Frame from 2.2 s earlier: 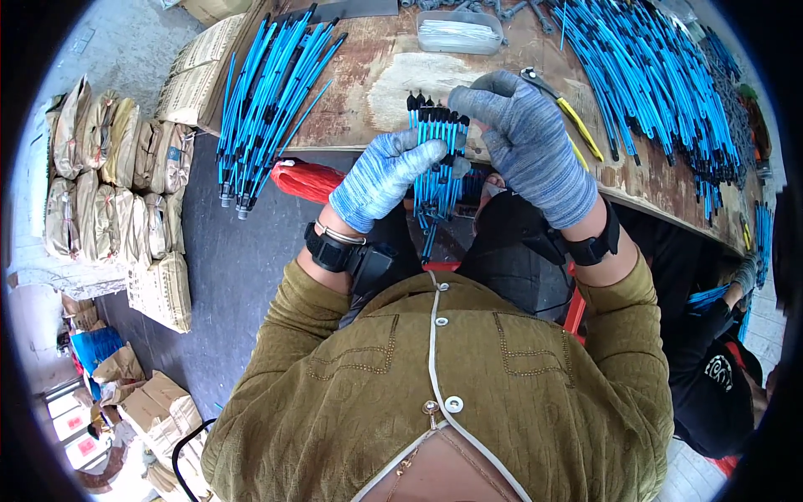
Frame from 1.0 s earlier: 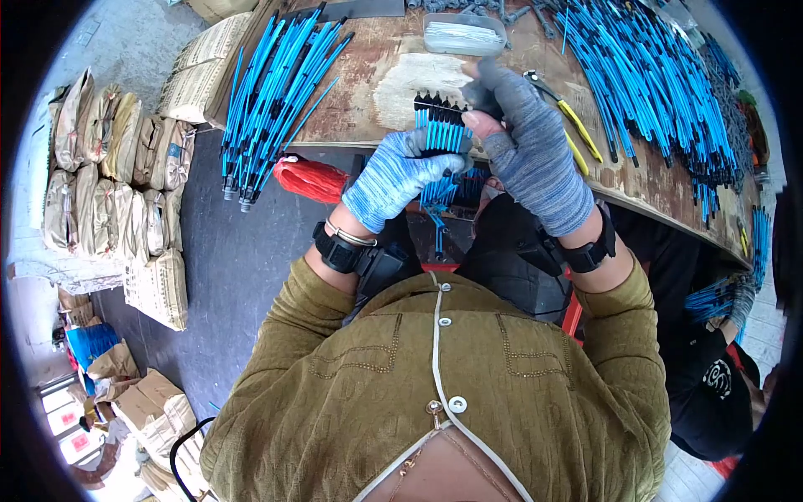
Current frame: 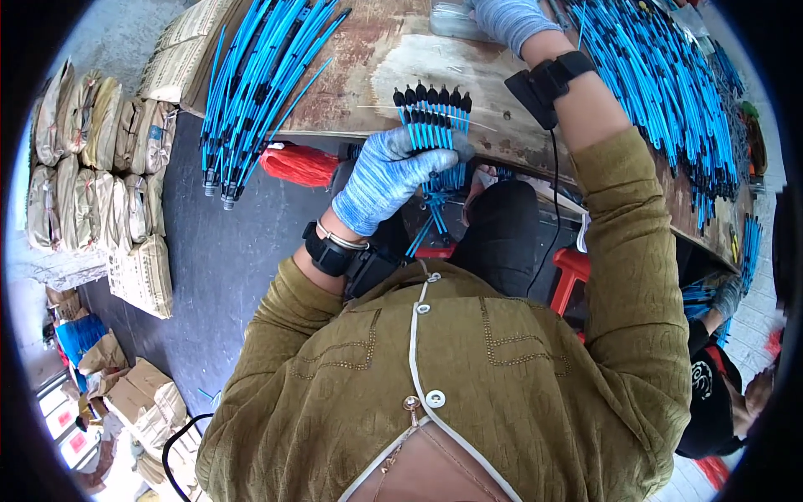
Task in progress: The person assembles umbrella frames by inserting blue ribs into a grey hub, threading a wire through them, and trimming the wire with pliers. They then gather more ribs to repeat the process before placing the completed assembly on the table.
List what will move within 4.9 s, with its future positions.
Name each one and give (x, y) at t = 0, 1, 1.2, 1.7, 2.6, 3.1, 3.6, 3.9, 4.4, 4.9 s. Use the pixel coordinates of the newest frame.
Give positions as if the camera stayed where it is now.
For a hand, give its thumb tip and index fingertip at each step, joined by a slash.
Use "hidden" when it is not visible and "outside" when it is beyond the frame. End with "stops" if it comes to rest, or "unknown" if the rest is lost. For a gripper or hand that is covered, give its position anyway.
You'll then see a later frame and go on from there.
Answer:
bundle of blue umbrella ribs: (434, 144) (449, 178) (445, 173) (445, 168) (448, 171) (451, 175) (448, 175) (448, 175) (448, 166) (448, 173)
thin metal wire: (425, 118) (439, 157) (436, 150) (438, 146) (444, 144) (450, 154) (446, 151) (445, 150) (444, 144) (437, 150)
thin metal wire: hidden (516, 154) (509, 145) (506, 141) (505, 134) (503, 142) (484, 139) hidden hidden hidden
left hand: (450, 160)/(461, 145) (465, 184)/(478, 167) (459, 181)/(471, 165) (457, 177)/(469, 158) (462, 179)/(474, 159) (465, 185)/(477, 166) (464, 182)/(470, 159) stops
right hand: (478, 9)/(478, 5) (539, 166)/(534, 145) (541, 164)/(527, 139) (547, 158)/(529, 129) (546, 151)/(523, 126) (530, 154)/(514, 127) (519, 146)/(500, 117) (520, 151)/(505, 123) (508, 152)/(501, 120) (491, 144)/(477, 112)

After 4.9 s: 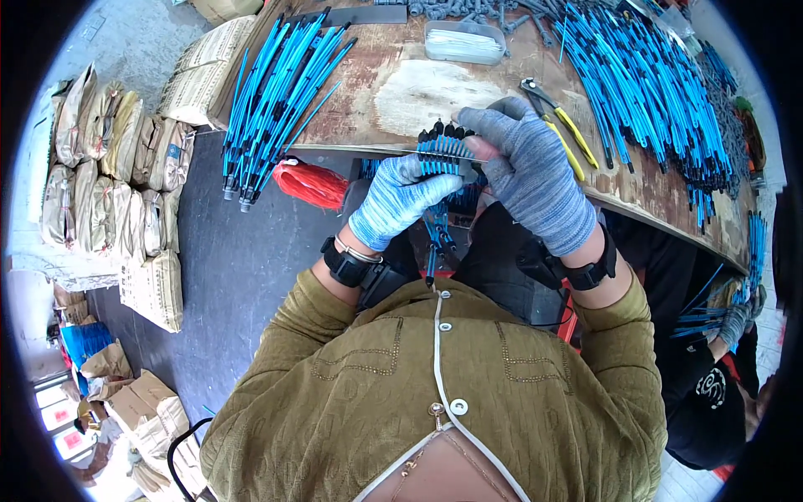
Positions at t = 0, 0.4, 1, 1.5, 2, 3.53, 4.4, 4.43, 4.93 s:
bundle of blue umbrella ribs: (442, 173) (414, 174) (412, 172) (415, 177) (414, 180) (414, 192) (402, 198) stops
thin metal wire: (434, 156) (404, 157) (392, 157) (399, 161) (398, 160) (388, 165) (376, 175) stops
thin metal wire: hidden hidden hidden hidden hidden (389, 147) (366, 158) (365, 157) (372, 160)
left hand: (458, 186)/(467, 164) (436, 185)/(443, 170) (426, 179)/(437, 166) (432, 182)/(441, 169) (430, 182)/(440, 167) (430, 187)/(436, 164) (414, 192)/(417, 177) stops
right hand: (476, 142)/(462, 116) (449, 147)/(430, 125) (434, 147)/(421, 121) (439, 153)/(426, 128) (442, 149)/(420, 128) (416, 153)/(401, 129) (393, 161)/(375, 143) (392, 162)/(374, 144) (401, 161)/(381, 145)

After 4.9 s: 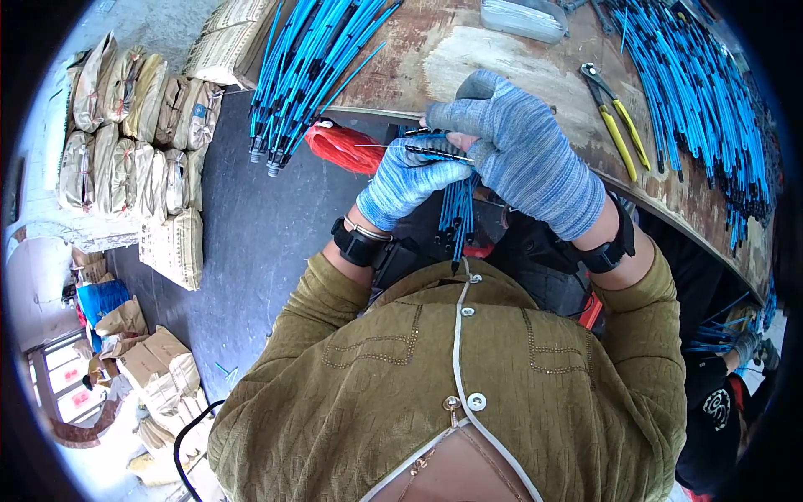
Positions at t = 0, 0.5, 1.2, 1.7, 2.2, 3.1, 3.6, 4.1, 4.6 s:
bundle of blue umbrella ribs: (454, 179) (458, 189) (465, 192) (469, 189) (464, 185) (471, 146) (493, 140) (486, 117) (449, 168)
thin metal wire: (424, 149) (419, 157) (427, 158) (426, 157) (417, 154) (428, 122) (458, 107) (470, 84) (422, 196)
thin metal wire: (422, 131) (417, 136) (429, 138) (434, 134) (438, 131) hidden hidden hidden hidden
left hand: (466, 170)/(470, 151) (468, 181)/(471, 162) (480, 187)/(482, 166) (483, 183)/(482, 165) (474, 177)/(473, 163) (485, 156)/(493, 140) (500, 147)/(510, 132) (501, 128)/(510, 111) (479, 186)/(485, 161)
right hand: (454, 135)/(433, 115) (455, 143)/(432, 124) (468, 153)/(445, 128) (478, 141)/(454, 117) (472, 135)/(454, 112) (532, 113)/(523, 86) (526, 136)/(528, 117) (575, 83)/(555, 80) (538, 12)/(539, 2)

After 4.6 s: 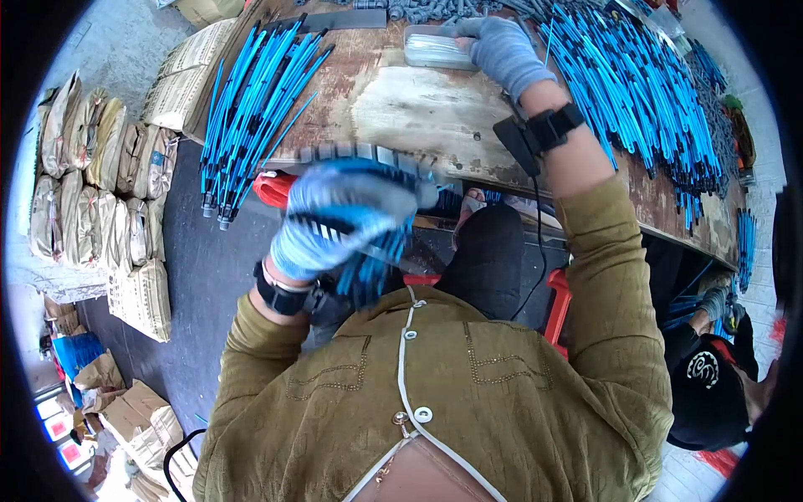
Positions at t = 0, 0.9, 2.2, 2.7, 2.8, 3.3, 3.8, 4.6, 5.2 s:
bundle of blue umbrella ribs: (366, 213) (413, 221) (407, 218) (406, 216) (407, 215) (400, 207) (404, 207) stops
thin metal wire: (345, 241) (400, 296) (396, 291) (396, 286) (395, 286) (382, 272) (384, 271) (382, 266) (378, 258)
thin metal wire: hidden (414, 251) (405, 244) (404, 236) (404, 234) (397, 223) (400, 221) (398, 224) (399, 212)
thin metal wire: hidden (482, 157) (466, 139) (452, 127) (450, 126) (437, 119) (433, 117) (446, 127) (442, 124)
left hand: (394, 225)/(400, 201) (432, 257)/(449, 233) (390, 208)/(430, 213) (424, 251)/(433, 225) (424, 249)/(431, 222) (411, 226)/(426, 214) (397, 248)/(408, 227) (414, 243)/(429, 223) (387, 221)/(422, 216)
right hand: (460, 40)/(462, 30) (505, 164)/(497, 153) (493, 146)/(479, 135) (479, 132)/(464, 122) (475, 129)/(461, 121) (460, 122)/(449, 111) (460, 120)/(450, 109) (473, 125)/(445, 117) (474, 116)/(437, 115)

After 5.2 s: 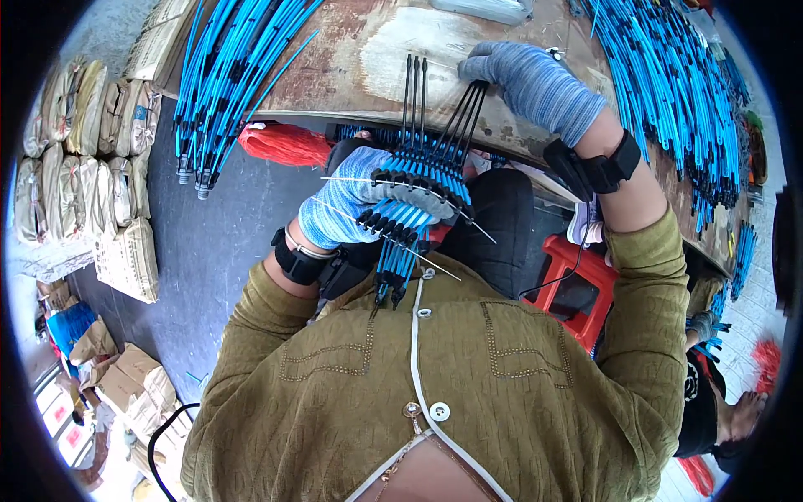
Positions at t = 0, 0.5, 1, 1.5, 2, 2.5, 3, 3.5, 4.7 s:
bundle of blue umbrella ribs: (423, 172) (423, 165) (436, 224) (421, 288) (461, 240) (441, 232) (444, 215) (446, 210) (434, 210)
thin metal wire: (389, 238) (385, 231) (396, 302) (405, 350) hidden hidden hidden hidden hidden
thin metal wire: (417, 184) (417, 176) (437, 283) (423, 310) hidden hidden hidden hidden hidden
thin metal wire: (467, 80) (449, 132) (432, 181) (417, 223) (464, 193) (453, 181) (443, 154) (440, 168) (428, 145)
left hand: (403, 196)/(443, 190) (405, 222)/(452, 208) (437, 295)/(460, 265) (435, 340)/(451, 324) (472, 246)/(481, 231) (449, 258)/(454, 215) (286, 190)/(292, 177) outside (380, 138)/(401, 105)
right hand: (506, 77)/(463, 69) (468, 62)/(441, 56) (480, 100)/(447, 84) (442, 232)/(412, 228) (476, 275)/(463, 199) (420, 229)/(449, 182) (427, 208)/(435, 183) (427, 202)/(430, 178) (418, 196)/(430, 165)

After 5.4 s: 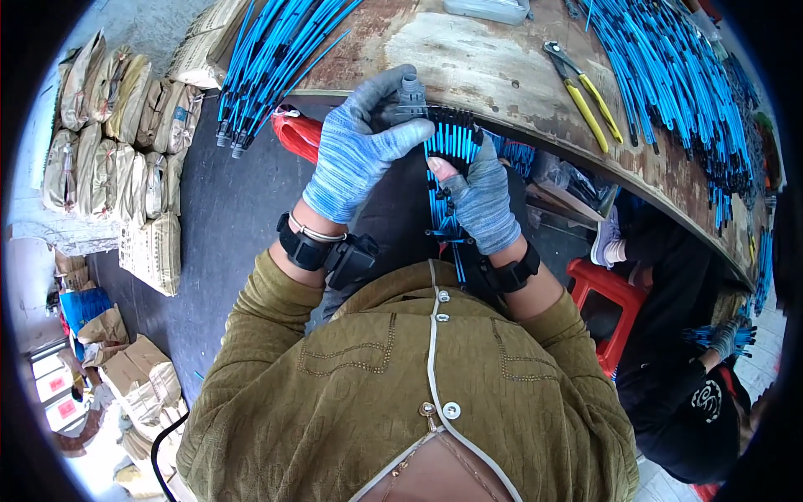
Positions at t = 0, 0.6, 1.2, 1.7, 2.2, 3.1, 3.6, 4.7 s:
bundle of blue umbrella ribs: (450, 176) (450, 176) (447, 177) (438, 172) (422, 180) (423, 177) (427, 176) (420, 183)
thin metal wire: (442, 110) (442, 111) (441, 113) (431, 108) (424, 108) (433, 113) (427, 94) (416, 114)
grey plastic hub: (410, 95) (417, 97) (415, 105) (405, 104) (391, 120) (408, 118) (398, 101) (394, 120)
left hand: (426, 127)/(416, 80) (432, 129)/(417, 76) (425, 133)/(412, 86) (414, 134)/(405, 93) (388, 148)/(390, 109) (395, 137)/(401, 112) (411, 118)/(397, 98) (406, 138)/(401, 111)
right hand: (434, 159)/(450, 135) (430, 161)/(455, 130) (432, 159)/(453, 133) (424, 152)/(455, 125) (410, 164)/(431, 135) (419, 156)/(422, 147) (407, 149)/(425, 134) (411, 155)/(426, 141)

